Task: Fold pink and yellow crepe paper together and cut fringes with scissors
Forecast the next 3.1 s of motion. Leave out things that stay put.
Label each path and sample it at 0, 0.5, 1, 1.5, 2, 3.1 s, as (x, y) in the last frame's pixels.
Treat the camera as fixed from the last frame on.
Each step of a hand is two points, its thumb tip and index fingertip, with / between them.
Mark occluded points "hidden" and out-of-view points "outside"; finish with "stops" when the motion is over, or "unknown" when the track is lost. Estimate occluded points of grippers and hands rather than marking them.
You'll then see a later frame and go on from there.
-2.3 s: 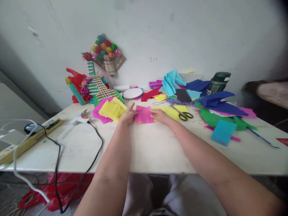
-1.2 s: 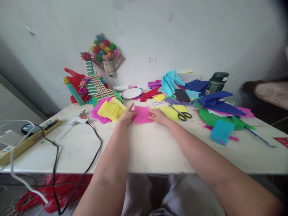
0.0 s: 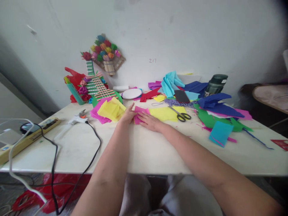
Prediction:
left hand: (140, 113)/(134, 104) (135, 109)/(130, 104) (136, 107)/(134, 108) (138, 114)/(134, 115) stops
right hand: (140, 123)/(137, 116) (139, 124)/(137, 118) (139, 124)/(137, 117) (138, 124)/(138, 116) (138, 124)/(138, 116) (145, 118)/(148, 112)

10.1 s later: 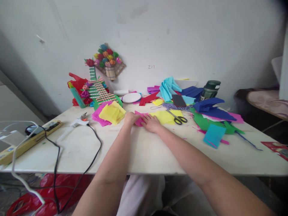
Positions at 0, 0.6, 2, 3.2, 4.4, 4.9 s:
pink crepe paper piece: (140, 119) (141, 118) (143, 117) (146, 117) (146, 119) (148, 119)
left hand: (139, 117)/(136, 118) (139, 118)/(138, 116) (140, 115)/(139, 108) (141, 117)/(142, 111) (140, 119)/(143, 115) (141, 120)/(144, 118)
right hand: (141, 122)/(141, 117) (142, 122)/(142, 117) (142, 122)/(142, 116) (141, 123)/(142, 116) (142, 125)/(145, 111) (151, 118)/(149, 111)

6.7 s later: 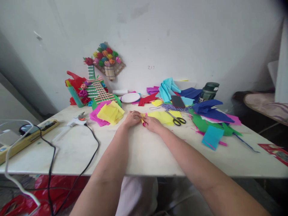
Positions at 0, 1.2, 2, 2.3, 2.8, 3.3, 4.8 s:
right hand: (145, 123)/(142, 119) (144, 122)/(141, 121) (145, 122)/(142, 121) (148, 119)/(144, 116) (145, 122)/(142, 121) (145, 123)/(142, 122) (151, 115)/(147, 112)

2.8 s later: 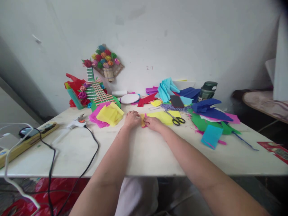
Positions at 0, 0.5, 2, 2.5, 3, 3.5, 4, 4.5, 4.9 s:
pink crepe paper piece: (145, 120) (145, 119) (145, 116) (144, 115) (145, 115) (144, 115) (143, 114) (139, 112) (138, 109)
long yellow crepe paper strip: (163, 118) (162, 117) (163, 116) (153, 115) (159, 116) (159, 116) (158, 116) (154, 114) (148, 112)
black-handled scissors: (174, 119) (174, 119) (174, 119) (174, 119) (173, 118) (173, 119) (174, 117) (171, 112) (159, 114)
right hand: (145, 123)/(141, 122) (145, 123)/(141, 122) (150, 116)/(146, 112) (157, 113)/(155, 112) (172, 117)/(174, 114) (174, 119)/(174, 116) (177, 121)/(175, 119) (169, 114)/(170, 114) (154, 109)/(156, 116)

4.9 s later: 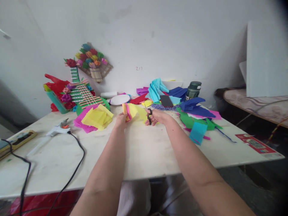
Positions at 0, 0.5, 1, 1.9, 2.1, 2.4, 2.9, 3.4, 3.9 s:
long yellow crepe paper strip: (139, 113) (138, 113) (137, 113) (139, 104) (140, 104) (141, 105) (143, 108) stops
black-handled scissors: (148, 115) (159, 101) (147, 113) (153, 109) (155, 107) (157, 107) (156, 117) (161, 118) (152, 114)
right hand: (144, 110)/(146, 117) (156, 101)/(158, 99) (146, 112)/(146, 114) (152, 111)/(153, 114) (154, 110)/(156, 111) (155, 109)/(157, 110) (152, 116)/(155, 119) (158, 121)/(162, 121) (151, 114)/(150, 117)

